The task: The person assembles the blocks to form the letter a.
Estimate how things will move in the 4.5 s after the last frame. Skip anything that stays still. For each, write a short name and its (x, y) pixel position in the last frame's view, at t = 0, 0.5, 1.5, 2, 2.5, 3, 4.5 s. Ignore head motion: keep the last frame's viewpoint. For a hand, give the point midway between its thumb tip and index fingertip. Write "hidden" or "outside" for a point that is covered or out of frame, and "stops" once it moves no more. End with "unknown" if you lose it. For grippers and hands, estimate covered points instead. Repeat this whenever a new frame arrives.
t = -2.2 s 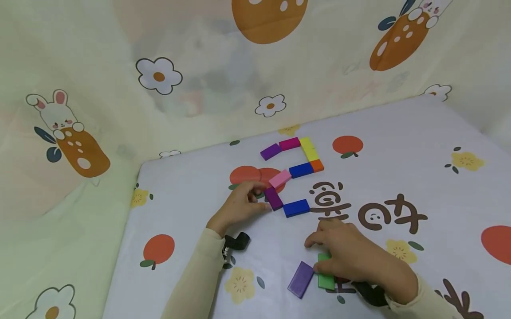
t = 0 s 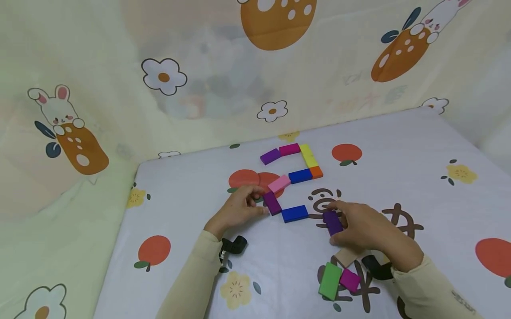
violet rectangular block: (333, 223) (327, 209) (322, 190) (322, 190) (322, 188) stops
right hand: (333, 223) (331, 207) (332, 192) (329, 191) (329, 191) (330, 190) (326, 184)

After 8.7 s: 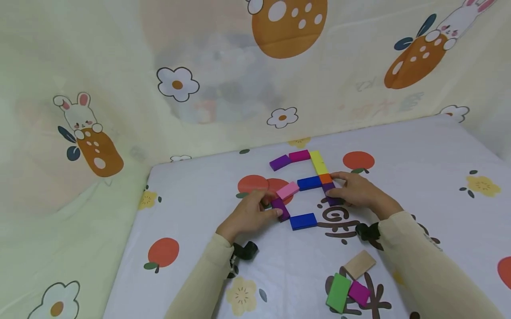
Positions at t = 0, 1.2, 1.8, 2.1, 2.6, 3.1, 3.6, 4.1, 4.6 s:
left hand: (287, 203) (308, 187) (308, 186) (308, 186) (308, 186) (308, 186) (308, 186) (304, 183) (290, 206)

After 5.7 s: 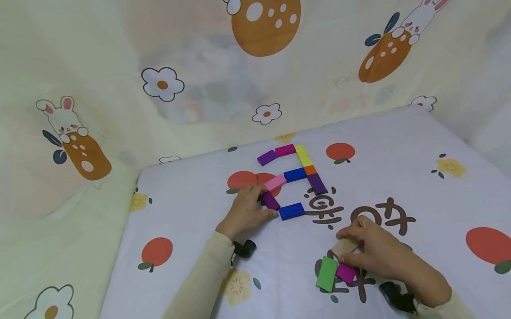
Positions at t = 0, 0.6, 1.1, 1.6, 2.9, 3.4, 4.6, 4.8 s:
plain wooden block: (345, 247) (354, 239) hidden hidden hidden hidden hidden hidden
right hand: (342, 247) (353, 236) (344, 231) (312, 214) (308, 216) (305, 214) stops

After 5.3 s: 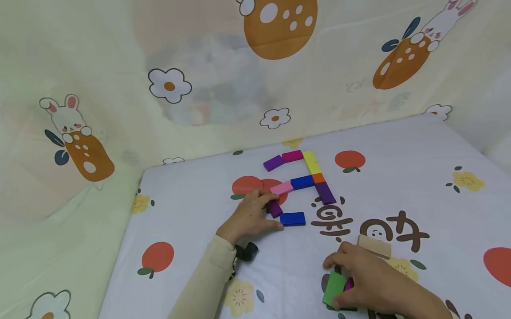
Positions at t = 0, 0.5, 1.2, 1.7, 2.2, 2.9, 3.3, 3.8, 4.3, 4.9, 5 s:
green rectangular block: (335, 290) (329, 260) (325, 231) (321, 218) (320, 216) (318, 217) stops
right hand: (331, 281) (326, 264) (331, 230) (329, 218) (329, 215) (327, 215) stops

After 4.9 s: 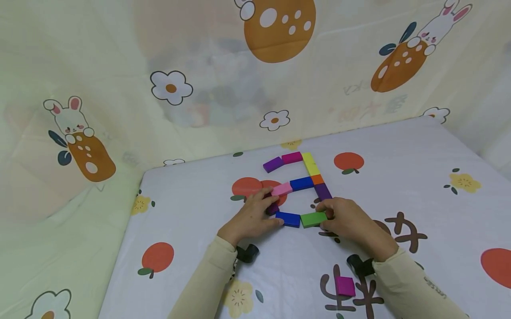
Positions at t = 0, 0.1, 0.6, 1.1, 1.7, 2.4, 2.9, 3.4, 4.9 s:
magenta square block: (345, 286) (345, 286) (345, 286) (345, 286) (345, 286) (345, 286) (345, 286) (345, 281) (332, 213)
left hand: (288, 207) (288, 207) (290, 211) (289, 217) stops
right hand: (323, 216) (324, 216) (322, 216) (322, 215) (322, 215) (322, 215) (337, 247) (347, 281) (340, 211)

